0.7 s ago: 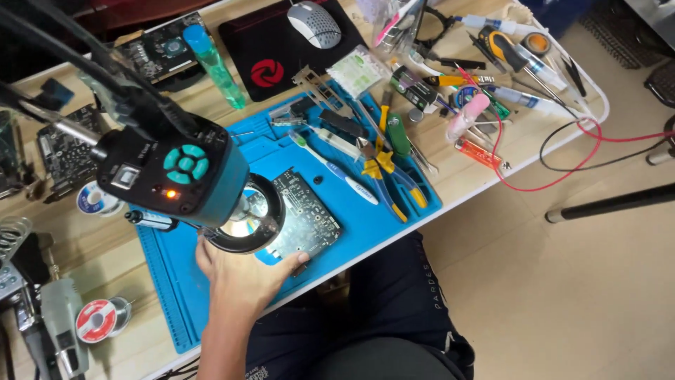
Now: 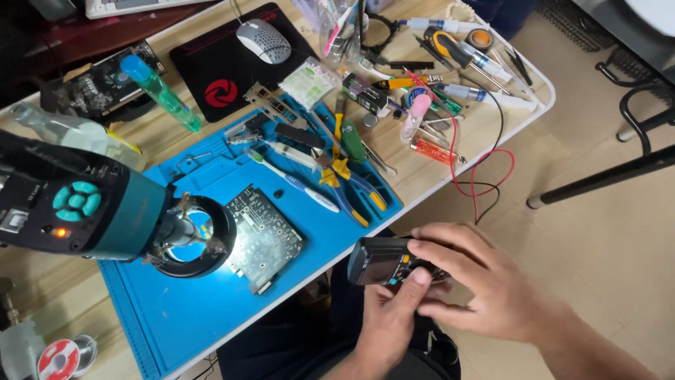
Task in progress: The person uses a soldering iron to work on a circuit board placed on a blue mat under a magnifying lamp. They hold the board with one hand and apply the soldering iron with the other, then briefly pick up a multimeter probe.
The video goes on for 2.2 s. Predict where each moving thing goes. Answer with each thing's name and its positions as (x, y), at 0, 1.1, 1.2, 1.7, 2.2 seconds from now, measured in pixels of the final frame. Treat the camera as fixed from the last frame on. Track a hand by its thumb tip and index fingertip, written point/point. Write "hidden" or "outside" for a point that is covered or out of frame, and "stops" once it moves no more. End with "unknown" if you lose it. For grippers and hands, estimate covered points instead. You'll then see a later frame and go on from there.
black digital multimeter: (392, 263) (353, 292) (356, 290) (351, 301) (300, 313)
black multimeter probe with lead: (474, 83) (485, 51) (459, 84) (446, 94) (613, 80)
red multimeter probe with lead: (417, 81) (417, 81) (417, 81) (438, 93) (595, 64)
left hand: (427, 271)/(431, 249) (372, 301)/(361, 255) (373, 299)/(364, 254) (367, 311)/(361, 262) (306, 328)/(313, 286)
right hand: (429, 291)/(419, 244) (479, 65)/(478, 63) (453, 93)/(457, 101) (445, 108)/(450, 100) (600, 69)/(588, 65)

